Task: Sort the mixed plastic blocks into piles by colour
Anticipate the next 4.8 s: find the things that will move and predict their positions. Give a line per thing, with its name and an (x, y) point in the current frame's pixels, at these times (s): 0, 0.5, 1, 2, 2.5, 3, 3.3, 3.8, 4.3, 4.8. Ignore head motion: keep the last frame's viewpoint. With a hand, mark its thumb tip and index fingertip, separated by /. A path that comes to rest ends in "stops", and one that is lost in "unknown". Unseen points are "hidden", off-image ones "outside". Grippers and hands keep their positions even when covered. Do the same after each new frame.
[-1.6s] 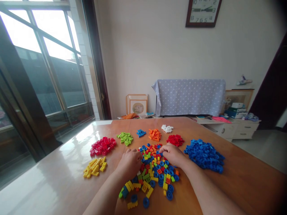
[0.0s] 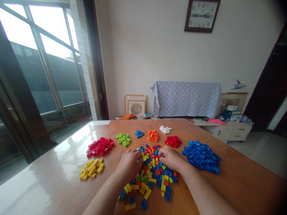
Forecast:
small red block: (159, 157) (149, 156) (148, 153) (147, 153) (147, 154) (148, 154) (147, 154) (149, 155) (172, 143) hidden
left hand: (142, 159)/(142, 163) (146, 158)/(148, 158) (145, 157)/(146, 159) (144, 156)/(146, 160) (146, 157)/(147, 161) (145, 156)/(146, 161) (146, 156)/(146, 161) (146, 158)/(147, 158) (142, 154)/(143, 152) (142, 154)/(143, 151)
right hand: (162, 159)/(161, 158) (153, 157)/(151, 159) (147, 157)/(149, 155) (147, 154)/(148, 159) (148, 155)/(149, 159) (149, 153)/(149, 159) (148, 156)/(147, 158) (152, 156)/(150, 158) (173, 146)/(171, 144) (171, 146)/(170, 144)

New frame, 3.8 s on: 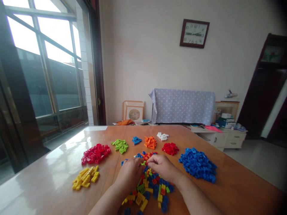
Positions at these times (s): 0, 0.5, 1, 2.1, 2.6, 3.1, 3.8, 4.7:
small red block: (147, 162) (169, 151) hidden hidden hidden hidden hidden hidden
small red block: hidden hidden hidden (154, 162) (154, 162) (155, 161) (172, 151) hidden
left hand: (143, 166)/(144, 166) (140, 162)/(141, 159) (139, 161)/(140, 159) (136, 162)/(136, 162) (137, 162)/(138, 161) stops
right hand: (149, 164)/(148, 166) (170, 153)/(168, 151) (169, 153)/(167, 151) (160, 160)/(160, 162) (157, 164)/(158, 161) (157, 165)/(159, 163) (173, 153)/(171, 153) (177, 149)/(177, 148)

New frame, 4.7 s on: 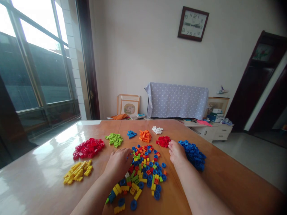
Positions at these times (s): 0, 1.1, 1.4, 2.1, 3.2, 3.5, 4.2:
right hand: (170, 142)/(170, 141) (160, 153)/(158, 153) (158, 156)/(157, 156) (165, 147)/(164, 144) (169, 143)/(167, 140) (160, 145)/(159, 141) (169, 143)/(169, 141)

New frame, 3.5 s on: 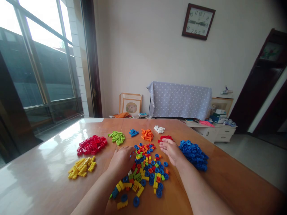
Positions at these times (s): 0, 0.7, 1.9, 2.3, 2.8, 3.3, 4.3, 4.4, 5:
left hand: (135, 154)/(136, 153) (135, 154)/(136, 153) (136, 156)/(136, 158) (136, 155)/(137, 156) (136, 155)/(137, 156) (136, 156)/(136, 156) (135, 157)/(134, 159) (134, 156)/(134, 158) (132, 156)/(132, 158)
right hand: (163, 144)/(161, 140) (172, 142)/(171, 140) (158, 156)/(159, 156) (164, 152)/(165, 153) (165, 146)/(163, 144) (170, 148)/(170, 150) (160, 156)/(160, 155) (160, 154)/(160, 152) (151, 141)/(151, 140)

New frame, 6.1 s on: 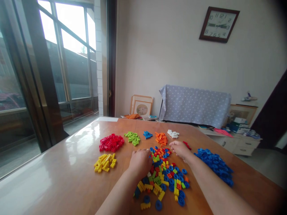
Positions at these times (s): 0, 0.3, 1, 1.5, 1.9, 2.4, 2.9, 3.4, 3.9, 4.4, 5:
small orange block: hidden hidden hidden hidden hidden hidden (169, 154) (170, 155) (169, 144) (166, 138) hidden
right hand: (171, 146)/(169, 146) (167, 147)/(165, 147) (168, 145)/(166, 144) (173, 152)/(169, 152) (174, 158)/(171, 157) (175, 157)/(173, 156) (171, 156)/(171, 156) (172, 155)/(173, 155) (170, 146)/(171, 146) (165, 138)/(165, 136) (175, 149)/(172, 148)

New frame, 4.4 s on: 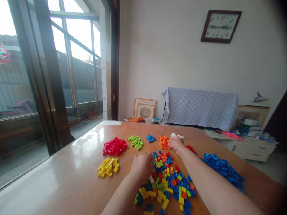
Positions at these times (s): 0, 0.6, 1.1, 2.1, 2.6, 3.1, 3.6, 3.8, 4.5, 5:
small orange block: hidden hidden hidden (165, 155) (169, 158) (168, 155) (171, 148) (169, 148) hidden hidden
small blue block: hidden hidden hidden (158, 150) (158, 150) (158, 150) (158, 150) (158, 150) (158, 149) (166, 151)
right hand: (168, 142)/(169, 140) (180, 153)/(177, 153) (168, 152)/(166, 150) (168, 156)/(164, 155) (173, 163)/(171, 162) (170, 160)/(171, 161) (172, 149)/(172, 151) (171, 149)/(170, 150) (162, 151)/(158, 147) (166, 151)/(166, 152)

